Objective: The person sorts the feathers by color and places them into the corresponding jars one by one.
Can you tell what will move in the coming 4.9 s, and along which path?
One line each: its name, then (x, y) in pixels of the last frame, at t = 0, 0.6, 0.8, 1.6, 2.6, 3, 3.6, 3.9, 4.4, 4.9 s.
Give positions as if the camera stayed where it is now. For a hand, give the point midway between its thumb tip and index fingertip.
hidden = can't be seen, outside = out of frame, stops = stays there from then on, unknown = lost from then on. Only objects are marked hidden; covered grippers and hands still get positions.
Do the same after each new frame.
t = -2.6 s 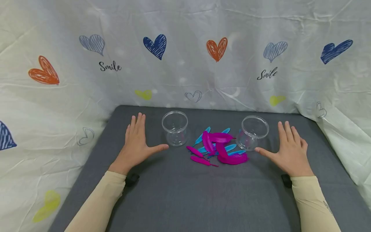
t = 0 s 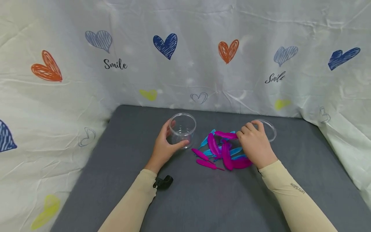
magenta feather: (227, 135) (216, 124) (205, 120) (179, 131) (184, 137) stops
broad magenta feather: (227, 156) (227, 156) (227, 156) (227, 156) (227, 156) (227, 156) (226, 157) (226, 158) (223, 158) (216, 142)
right hand: (230, 136) (221, 123) (211, 119) (182, 126) (204, 129) (212, 134) (211, 139) (212, 140) (211, 140) (210, 127)

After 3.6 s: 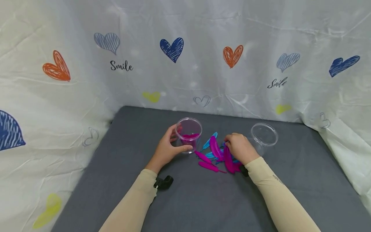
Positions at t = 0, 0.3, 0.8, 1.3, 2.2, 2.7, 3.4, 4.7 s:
broad magenta feather: (228, 160) (228, 160) (225, 161) (219, 145) (190, 124) (189, 127) (187, 133) (185, 131)
right hand: (214, 142) (214, 143) (214, 142) (214, 129) (188, 110) (184, 116) (179, 125) (199, 133)

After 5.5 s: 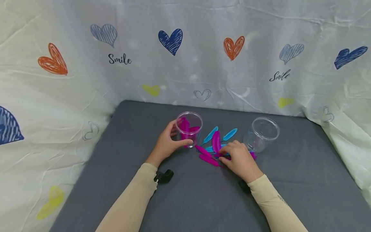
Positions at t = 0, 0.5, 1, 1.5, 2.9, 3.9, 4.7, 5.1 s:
curved magenta feather: (216, 142) (216, 142) (219, 141) (221, 137) (194, 116) (188, 122) (184, 125) (185, 125)
right hand: (207, 155) (209, 153) (214, 149) (215, 142) (184, 115) (179, 119) (175, 127) (175, 126)

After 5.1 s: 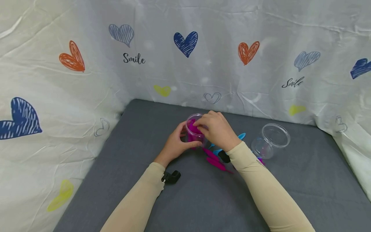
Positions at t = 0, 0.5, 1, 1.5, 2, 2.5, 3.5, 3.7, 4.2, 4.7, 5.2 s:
wide magenta feather: (261, 161) (261, 161) (261, 161) (261, 161) (261, 161) (257, 164) (243, 150) (239, 143) (216, 125) (203, 123) (199, 126)
right hand: (185, 127) (186, 127) (214, 134) (245, 153) (252, 157) (249, 158) (241, 141) (239, 133) (218, 116) (202, 115) (194, 120)

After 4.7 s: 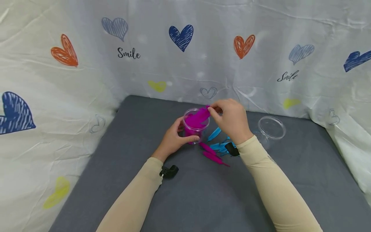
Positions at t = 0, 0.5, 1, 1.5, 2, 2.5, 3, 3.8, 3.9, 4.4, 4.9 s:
right hand: (198, 110) (191, 115) (190, 118) (192, 116) (206, 126) (213, 154) (210, 158) stops

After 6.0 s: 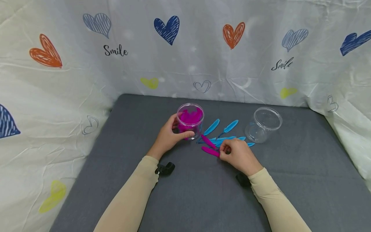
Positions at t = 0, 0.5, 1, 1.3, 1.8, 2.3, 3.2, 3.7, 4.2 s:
slim magenta feather: (209, 142) (215, 133) (220, 117) (207, 115) (192, 118) stops
right hand: (209, 152) (216, 145) (223, 129) (212, 124) (197, 120) (189, 120) (207, 137) (213, 156) (213, 159)

